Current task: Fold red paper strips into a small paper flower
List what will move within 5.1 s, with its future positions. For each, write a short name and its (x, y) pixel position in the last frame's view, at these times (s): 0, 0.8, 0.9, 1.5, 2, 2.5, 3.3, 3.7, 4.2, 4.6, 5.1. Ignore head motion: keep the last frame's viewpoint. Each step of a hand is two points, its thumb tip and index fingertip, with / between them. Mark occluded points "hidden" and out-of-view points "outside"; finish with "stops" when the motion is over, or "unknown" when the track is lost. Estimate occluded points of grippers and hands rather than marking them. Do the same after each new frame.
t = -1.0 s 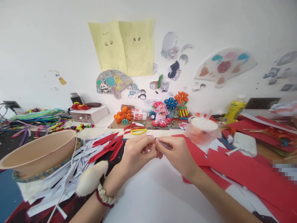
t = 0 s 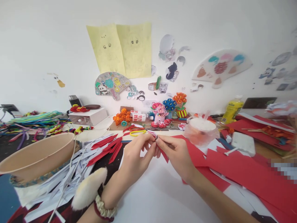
right hand: (156, 138)/(151, 148) (154, 139)/(155, 152) (154, 139)/(156, 153) (155, 140)/(160, 152) (156, 137)/(158, 149) (156, 139)/(157, 148) (158, 139)/(159, 151) (158, 140)/(158, 151) (158, 144)/(160, 154) (155, 142)/(156, 152) (158, 142)/(161, 154)

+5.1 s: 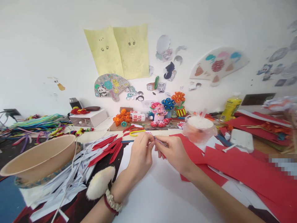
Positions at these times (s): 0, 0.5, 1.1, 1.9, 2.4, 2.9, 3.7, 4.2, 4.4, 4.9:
left hand: (152, 141)/(154, 146) (148, 139)/(149, 143) (150, 140)/(153, 144) (149, 138)/(149, 142) (150, 140)/(149, 148) (150, 141)/(150, 149) (155, 146)/(155, 155) (152, 142)/(154, 148) (151, 142)/(153, 148) (154, 147)/(154, 156)
right hand: (156, 141)/(159, 153) (153, 143)/(158, 156) (154, 141)/(158, 154) (155, 143)/(152, 147) (154, 143)/(154, 149) (154, 142)/(157, 147) (159, 146)/(161, 151) (160, 142)/(161, 147) (157, 143)/(158, 147) (159, 147)/(162, 152)

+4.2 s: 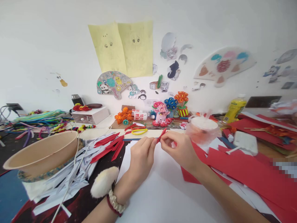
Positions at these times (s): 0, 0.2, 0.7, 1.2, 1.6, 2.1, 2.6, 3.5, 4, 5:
left hand: (155, 141)/(157, 147) (154, 141)/(156, 147) (157, 146)/(157, 155) (160, 145)/(160, 153) (160, 145)/(160, 153) (153, 135)/(156, 142) (159, 138)/(160, 150) (163, 141)/(161, 155) (158, 137)/(161, 145) (153, 145)/(156, 146)
right hand: (163, 142)/(164, 147) (160, 143)/(161, 146) (162, 146)/(165, 151) (162, 144)/(168, 149) (164, 142)/(168, 149) (161, 141)/(162, 144) (162, 139)/(159, 142) (166, 142)/(168, 150) (164, 131)/(160, 133) (155, 148)/(149, 138)

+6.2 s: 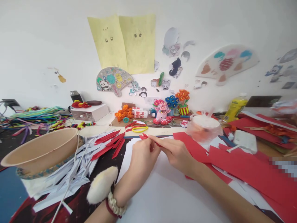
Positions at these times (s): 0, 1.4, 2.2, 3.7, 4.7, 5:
red and white paper strip bundle: (149, 138) (152, 139) (154, 137) (155, 142) (158, 138) (157, 141)
left hand: (154, 146)/(153, 153) (151, 142)/(150, 149) (149, 131)/(150, 135) (149, 141)/(149, 147) (152, 134)/(152, 140) (151, 134)/(150, 133)
right hand: (164, 147)/(150, 137) (161, 144)/(157, 151) (158, 140)/(154, 136) (159, 145)/(155, 150) (160, 141)/(159, 141) (159, 140)/(161, 149)

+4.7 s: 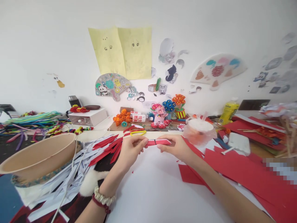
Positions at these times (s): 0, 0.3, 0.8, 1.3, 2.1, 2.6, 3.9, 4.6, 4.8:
left hand: (149, 139)/(149, 144) (148, 138)/(147, 137) (151, 140)/(145, 143) (148, 139)/(144, 139) (148, 149)/(151, 156) (148, 147)/(148, 152) (147, 148)/(151, 154) (153, 141)/(153, 149) (153, 142)/(153, 150)
right hand: (157, 145)/(157, 145) (156, 144)/(158, 153) (155, 145)/(158, 154) (155, 144)/(160, 154) (157, 150)/(155, 155) (157, 150)/(153, 154) (156, 146)/(165, 158) (157, 148)/(160, 155) (156, 150)/(160, 157)

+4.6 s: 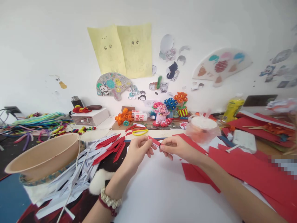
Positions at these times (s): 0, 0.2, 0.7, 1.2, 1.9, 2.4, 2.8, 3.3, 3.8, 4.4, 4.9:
left hand: (155, 139)/(155, 148) (156, 140)/(155, 149) (152, 137)/(149, 141) (150, 150)/(155, 152) (153, 148)/(154, 155) (151, 137)/(147, 132) (152, 136)/(152, 139) (160, 142)/(160, 143) (161, 141)/(162, 144) (160, 141)/(158, 139) (159, 140)/(158, 145)
right hand: (160, 147)/(163, 154) (158, 148)/(163, 156) (159, 141)/(159, 155) (161, 148)/(166, 155) (160, 151)/(163, 158) (164, 142)/(163, 150) (164, 140)/(160, 140) (159, 143)/(159, 145) (164, 144)/(163, 148) (162, 142)/(162, 150) (159, 145)/(155, 144)

